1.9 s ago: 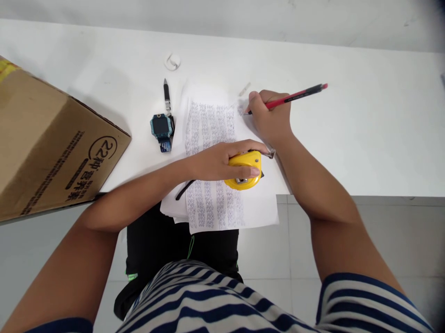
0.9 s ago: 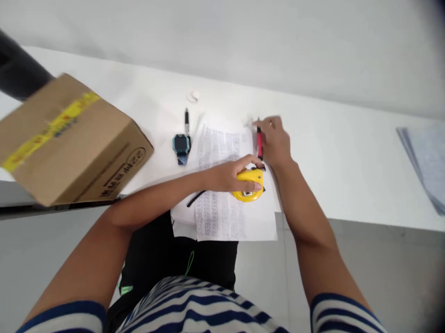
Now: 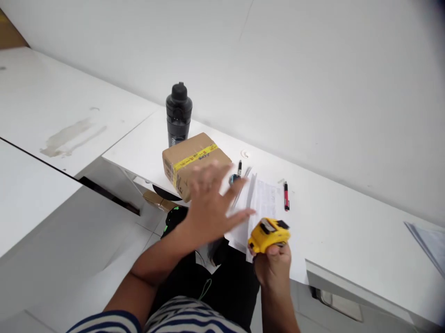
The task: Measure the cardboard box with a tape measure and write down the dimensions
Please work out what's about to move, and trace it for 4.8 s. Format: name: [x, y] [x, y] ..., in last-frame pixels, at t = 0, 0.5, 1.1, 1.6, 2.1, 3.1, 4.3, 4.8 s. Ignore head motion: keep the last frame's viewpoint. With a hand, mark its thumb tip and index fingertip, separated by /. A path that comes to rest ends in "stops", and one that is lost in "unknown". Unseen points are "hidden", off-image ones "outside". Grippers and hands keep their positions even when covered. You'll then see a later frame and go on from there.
yellow tape measure: [269, 235] [244, 220] [250, 152] [244, 151] [216, 186] [217, 190] [211, 196] [213, 164]
small cardboard box with yellow tape: [195, 162] [198, 169] [198, 169] [198, 169] [198, 167] [198, 166] [201, 167] [197, 172]
left hand: [251, 214]/[244, 181] [198, 181]/[196, 172] [169, 159]/[155, 170] [177, 164]/[164, 172] [199, 131]/[194, 135] [202, 136]/[196, 142] stops
right hand: [271, 244]/[267, 224] [238, 226]/[244, 206] [247, 161]/[243, 148] [247, 162]/[244, 147] [210, 192]/[219, 168] [211, 198]/[221, 175] [207, 202]/[217, 184] [206, 171]/[215, 154]

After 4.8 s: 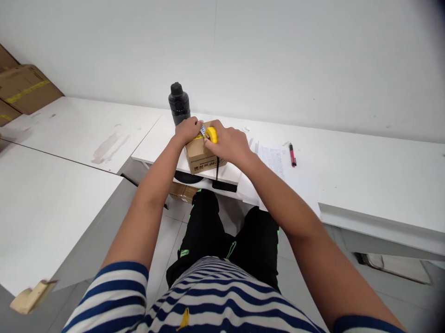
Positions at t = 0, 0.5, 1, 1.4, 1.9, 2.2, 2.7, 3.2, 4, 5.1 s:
yellow tape measure: [211, 135] [234, 131] [220, 140] [179, 131] [185, 133] [212, 133] [234, 136] [200, 132] [230, 158] [296, 167]
red and black pen: [292, 154] [292, 154] [292, 154] [292, 154] [292, 154] [292, 154] [292, 154] [292, 154] [292, 154] [327, 140]
small cardboard box with yellow tape: [204, 152] [200, 147] [190, 154] [196, 159] [199, 158] [198, 155] [197, 153] [199, 155] [192, 148] [192, 148]
left hand: [202, 121]/[199, 128] [191, 114]/[192, 129] [171, 141]/[164, 135] [183, 146]/[168, 135] [182, 148]/[175, 135] [181, 148]/[174, 137] [182, 145]/[174, 137] [182, 145]/[173, 137] [208, 176]/[188, 157] [307, 166]/[299, 164]
right hand: [206, 140]/[211, 128] [229, 139]/[237, 121] [220, 136]/[220, 125] [179, 139]/[169, 121] [188, 142]/[178, 129] [211, 142]/[205, 130] [234, 145]/[228, 133] [199, 141]/[192, 128] [225, 171]/[225, 145] [313, 129]/[304, 135]

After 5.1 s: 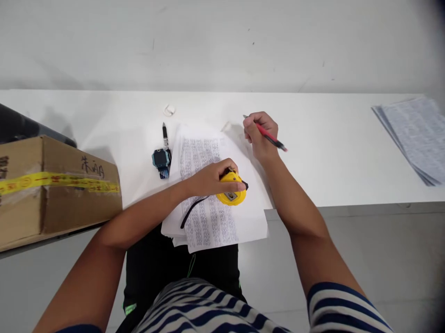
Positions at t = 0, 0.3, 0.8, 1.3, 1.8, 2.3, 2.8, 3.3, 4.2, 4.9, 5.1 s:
yellow tape measure: [232, 188] [232, 189] [233, 190] [233, 190] [233, 190] [233, 190] [234, 189] [218, 260] [97, 173] [47, 187] [51, 187]
red and black pen: [266, 133] [255, 141] [255, 139] [255, 140] [258, 138] [259, 139] [261, 137] [201, 158] stops
small cardboard box with yellow tape: [56, 191] [56, 191] [56, 191] [56, 191] [56, 191] [56, 191] [56, 191] [56, 191] [56, 191] [46, 220] [36, 231]
left hand: [244, 189]/[235, 180] [246, 191]/[236, 179] [245, 192]/[236, 180] [247, 193]/[236, 180] [246, 193]/[236, 180] [247, 193]/[236, 180] [247, 193]/[236, 179] [224, 256]/[196, 223] outside outside outside
right hand: [248, 119]/[240, 124] [232, 129]/[233, 143] [227, 134]/[238, 147] [227, 134]/[238, 147] [229, 133]/[237, 146] [229, 133]/[239, 146] [234, 131]/[237, 145] [230, 201]/[192, 158] [67, 187]/[101, 147] [18, 215]/[53, 155] [20, 215]/[51, 151]

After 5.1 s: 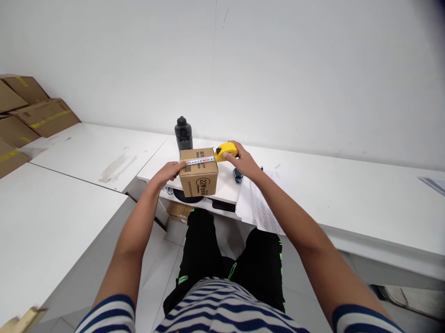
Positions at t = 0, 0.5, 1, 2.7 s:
yellow tape measure: [226, 152] [223, 168] [195, 176] [249, 188]
small cardboard box with yellow tape: [199, 172] [198, 173] [200, 165] [188, 225]
left hand: [188, 162]/[179, 171] [185, 133]/[179, 142] [202, 143]/[196, 148] [172, 187]/[167, 187]
right hand: [223, 154]/[226, 143] [212, 175]/[228, 155] [185, 185]/[195, 161] [246, 195]/[252, 187]

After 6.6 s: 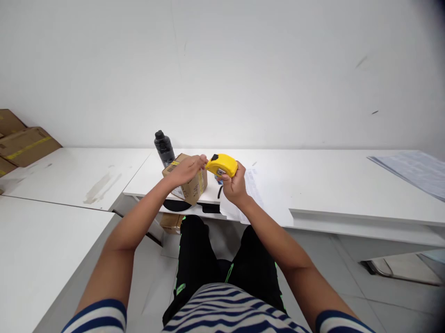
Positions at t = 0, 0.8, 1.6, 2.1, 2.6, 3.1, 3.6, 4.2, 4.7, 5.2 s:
yellow tape measure: [222, 166] [194, 155] [179, 160] [183, 161] [187, 169] [201, 186] [204, 160] [178, 173] stops
small cardboard box with yellow tape: [187, 179] [188, 181] [193, 185] [194, 186] [194, 184] [195, 181] [198, 185] [200, 190] [203, 190] [205, 188]
left hand: [207, 159]/[207, 169] [174, 178]/[164, 174] [174, 168]/[175, 161] [180, 166]/[181, 159] unknown
right hand: [221, 175]/[227, 163] [191, 156]/[199, 155] [177, 163]/[184, 156] [181, 165]/[187, 159] [186, 175]/[193, 167] [197, 192]/[206, 183] [203, 165]/[210, 158] [180, 178]/[180, 166] [182, 174]/[176, 160] [184, 177]/[176, 166]

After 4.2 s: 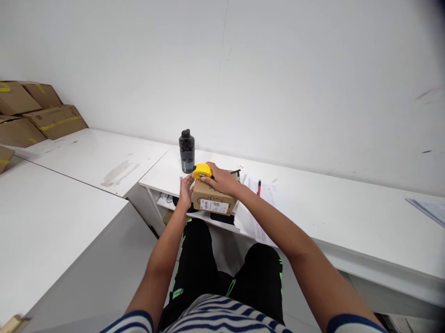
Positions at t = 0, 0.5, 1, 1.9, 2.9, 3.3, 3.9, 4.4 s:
yellow tape measure: [202, 172] [202, 171] [203, 171] [257, 179] [205, 166] [319, 188] [309, 180] [311, 178]
red and black pen: [259, 188] [259, 188] [259, 188] [259, 188] [259, 188] [259, 188] [259, 188] [296, 184]
small cardboard box with yellow tape: [215, 193] [219, 194] [221, 193] [215, 186] [217, 166] stops
left hand: [184, 176]/[194, 174] [205, 179]/[198, 176] [204, 180]/[199, 173] [202, 178]/[199, 173] [200, 179]/[186, 174] [201, 162]/[204, 163] [262, 189]/[256, 193] [280, 200]/[281, 193]
right hand: [202, 178]/[203, 166] [205, 174]/[200, 159] [205, 177]/[199, 165] [255, 186]/[246, 174] [202, 173]/[201, 151] [314, 188]/[318, 187] [307, 180]/[314, 174] [293, 170]/[279, 176]

